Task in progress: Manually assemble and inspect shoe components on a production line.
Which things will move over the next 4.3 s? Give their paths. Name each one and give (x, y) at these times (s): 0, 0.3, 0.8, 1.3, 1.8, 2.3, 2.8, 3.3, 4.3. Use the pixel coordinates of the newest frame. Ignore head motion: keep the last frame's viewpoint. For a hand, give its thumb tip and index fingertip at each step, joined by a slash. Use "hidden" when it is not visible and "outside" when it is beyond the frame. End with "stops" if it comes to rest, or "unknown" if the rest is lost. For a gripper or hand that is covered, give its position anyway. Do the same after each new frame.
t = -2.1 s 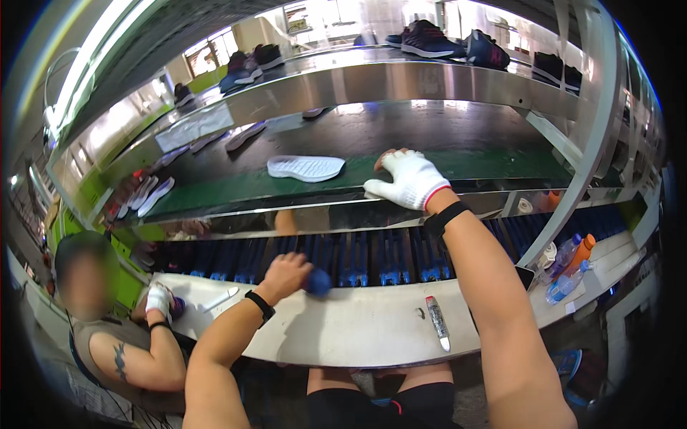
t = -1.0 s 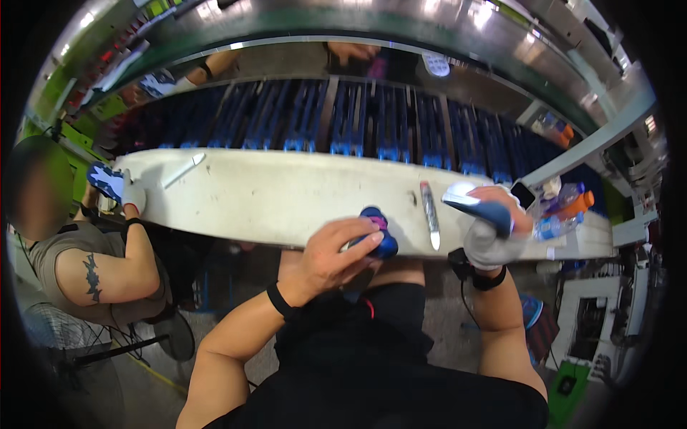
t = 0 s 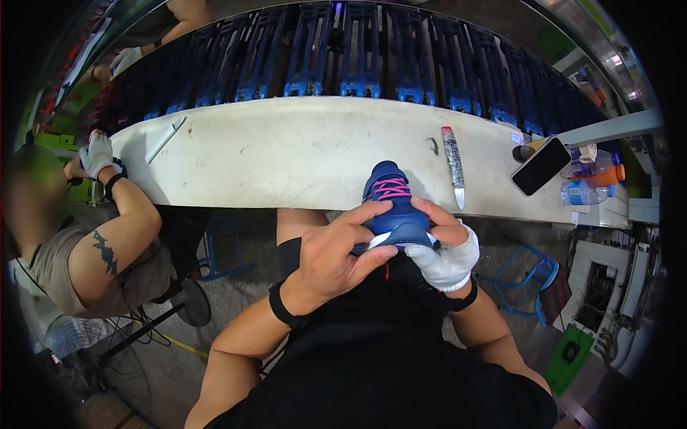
navy shoe upper with pink laces: (392, 202) (389, 199) (372, 198) (368, 207) (403, 209) (404, 218) (328, 208) (337, 174) (346, 238)
white and navy shoe sole: (400, 238) (394, 231) (366, 228) (365, 238) (406, 246) (394, 261) (355, 211) (367, 168) (350, 281)
left hand: (397, 249)/(368, 238) (379, 239)/(350, 233) (348, 257)/(333, 180) (340, 253)/(331, 201) (387, 247)/(383, 229) (386, 261)/(373, 234) (331, 243)/(330, 179) (329, 208)/(315, 151) (338, 311)/(342, 225)
right hand: (396, 253)/(423, 232) (387, 245)/(419, 236) (367, 243)/(381, 226) (372, 238)/(386, 216) (386, 274)/(419, 218) (397, 278)/(418, 248) (355, 249)/(353, 149) (383, 147)/(367, 125) (358, 252)/(370, 193)

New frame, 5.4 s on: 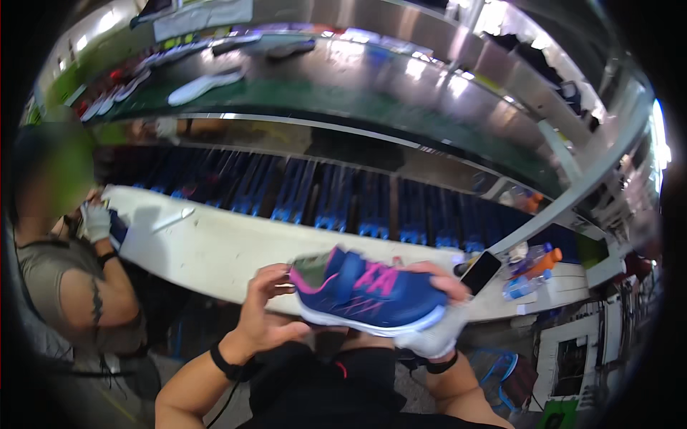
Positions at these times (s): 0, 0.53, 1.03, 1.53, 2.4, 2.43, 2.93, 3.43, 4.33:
navy shoe upper with pink laces: (365, 290) (477, 7) (477, 7) hidden hidden hidden hidden hidden hidden
white and navy shoe sole: (367, 325) (470, 20) (470, 20) hidden hidden hidden hidden hidden hidden
navy shoe upper with pink laces: (210, 180) (210, 180) (210, 180) (210, 180) (346, 285) (346, 287) (337, 296) (334, 298) (308, 296)
white and navy shoe sole: (204, 87) (204, 87) (290, 72) (352, 89) (378, 107) (380, 111) (392, 319) (342, 328) (308, 321)
left hand: (312, 323)/(290, 281) (216, 95)/(200, 68) (268, 99)/(268, 99) (248, 184)/(249, 166) (333, 306)/(344, 272) (335, 310)/(350, 282) (329, 330)/(335, 311) (338, 341)/(319, 327) (309, 344)/(301, 284)
right hand: (390, 343)/(436, 284) (414, 90)/(427, 82) (381, 126)/(402, 97) (384, 139)/(399, 107) (399, 138)/(405, 113) (403, 142)/(408, 117) (423, 318)/(415, 305) (345, 342)/(361, 330) (300, 334)/(328, 327)

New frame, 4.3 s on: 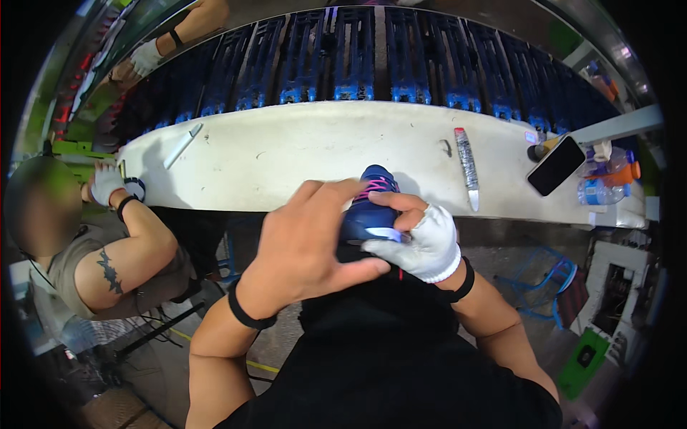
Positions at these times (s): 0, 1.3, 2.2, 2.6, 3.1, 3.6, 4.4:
navy shoe upper with pink laces: (372, 206) (424, 219) (391, 225) (397, 226) (323, 207) (315, 177) (414, 252)
white and navy shoe sole: (376, 235) (419, 248) (390, 275) (391, 266) (363, 205) (361, 165) (433, 221)
left hand: (379, 262)/(360, 186) (383, 257)/(402, 212) (398, 285)/(388, 277) (384, 260)/(370, 239) (359, 230)/(350, 163) (346, 202)/(331, 148) (401, 226)/(400, 204)
right hand: (366, 247)/(400, 234) (399, 276)/(433, 207) (393, 299)/(406, 255) (410, 305)/(429, 254) (361, 260)/(367, 134) (390, 141)/(380, 116) (419, 221)/(423, 149)

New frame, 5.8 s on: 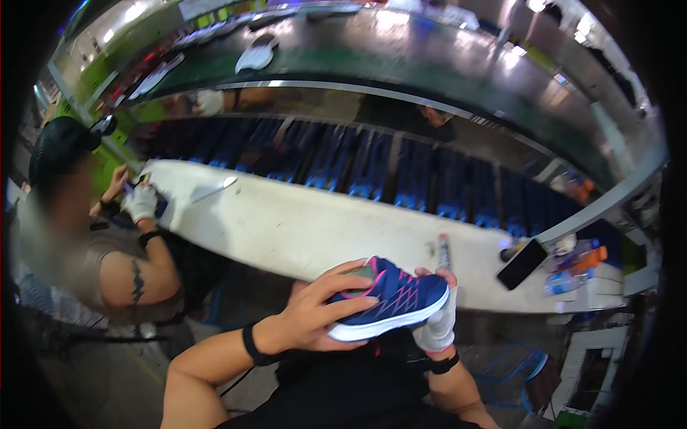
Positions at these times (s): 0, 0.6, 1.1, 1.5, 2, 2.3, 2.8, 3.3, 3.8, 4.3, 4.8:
white and navy shoe sole: (391, 323) outside outside outside outside hidden hidden hidden hidden hidden hidden
navy shoe upper with pink laces: (271, 158) (271, 158) (271, 158) (301, 174) (377, 218) (389, 287) (372, 285) (367, 283) (362, 276) (342, 277) (359, 288)
white and navy shoe sole: (257, 54) (255, 53) (413, 74) (415, 74) (429, 74) (469, 147) (377, 322) (366, 309) (359, 296) (341, 295) (357, 313)
left hand: (363, 337)/(375, 301) (253, 76)/(247, 75) (363, 192)/(373, 170) (289, 172)/(287, 146) (358, 243)/(381, 201) (381, 303)/(406, 281) (356, 317)/(352, 305) (363, 323)/(343, 312) (344, 319)/(331, 284) (327, 311)/(320, 267) (337, 320)/(344, 284)
right hand: (430, 318)/(437, 267) (545, 25)/(557, 24) (403, 115)/(410, 77) (403, 110)/(417, 85) (418, 106)/(429, 90) (472, 180)/(493, 167) (385, 338)/(393, 320) (369, 331)/(391, 317) (346, 313)/(376, 309) (348, 315)/(365, 301) (364, 315)/(391, 281)

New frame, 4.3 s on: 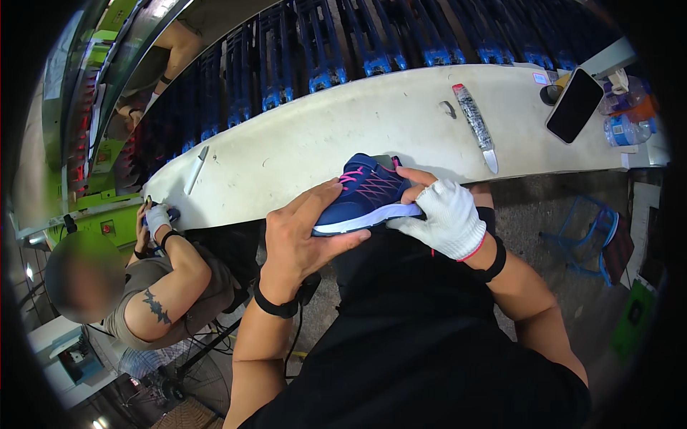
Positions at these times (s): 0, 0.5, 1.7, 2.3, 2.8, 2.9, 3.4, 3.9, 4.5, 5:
navy shoe upper with pink laces: (363, 193) (385, 204) (398, 216) (322, 228) (305, 186) (302, 186) (355, 204) (358, 179) (335, 229) (336, 220)
white and navy shoe sole: (367, 220) (397, 240) (429, 252) (382, 204) (392, 140) (383, 143) (437, 146) (424, 130) (350, 257) (375, 240)
left hand: (366, 236)/(336, 188) (382, 241)/(369, 201) (415, 250)/(401, 229) (364, 238)/(334, 180) (358, 191)/(332, 140) (361, 185)/(332, 136) (412, 195)/(387, 142) (385, 154)/(380, 86) (349, 274)/(336, 229) (350, 275)/(330, 236)
right hand: (397, 224)/(411, 201) (413, 220)/(428, 171) (432, 299)/(436, 243) (396, 188)/(388, 141) (406, 111)/(387, 92) (387, 115)/(372, 99) (446, 128)/(412, 94) (427, 62)/(394, 58) (374, 247)/(375, 219) (399, 201)/(414, 151)

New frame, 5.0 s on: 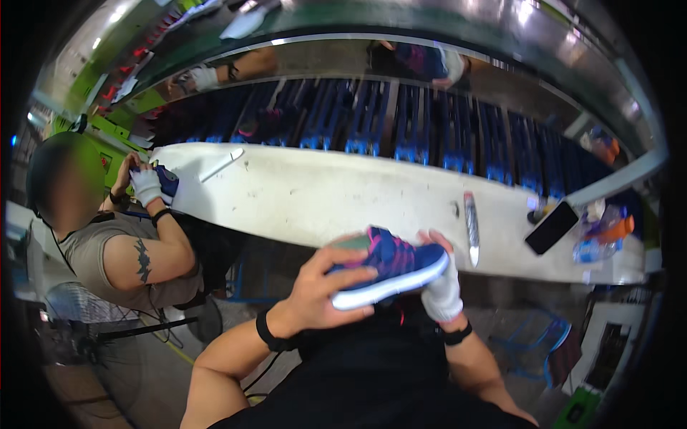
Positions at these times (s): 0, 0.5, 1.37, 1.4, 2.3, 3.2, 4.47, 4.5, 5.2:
navy shoe upper with pink laces: (263, 123) (263, 123) (263, 123) (263, 123) (371, 247) (382, 249) (357, 251) (361, 252) (366, 257)
white and navy shoe sole: (247, 21) (247, 21) (391, 14) (392, 15) (476, 156) (385, 283) (356, 282) (360, 285) (383, 301)
left hand: (369, 308)/(374, 272) (273, 78)/(259, 38) (306, 143)/(294, 110) (295, 141)/(282, 107) (372, 272)/(395, 254) (376, 286)/(353, 275) (341, 288)/(341, 244) (343, 290)/(347, 245) (359, 303)/(353, 297)

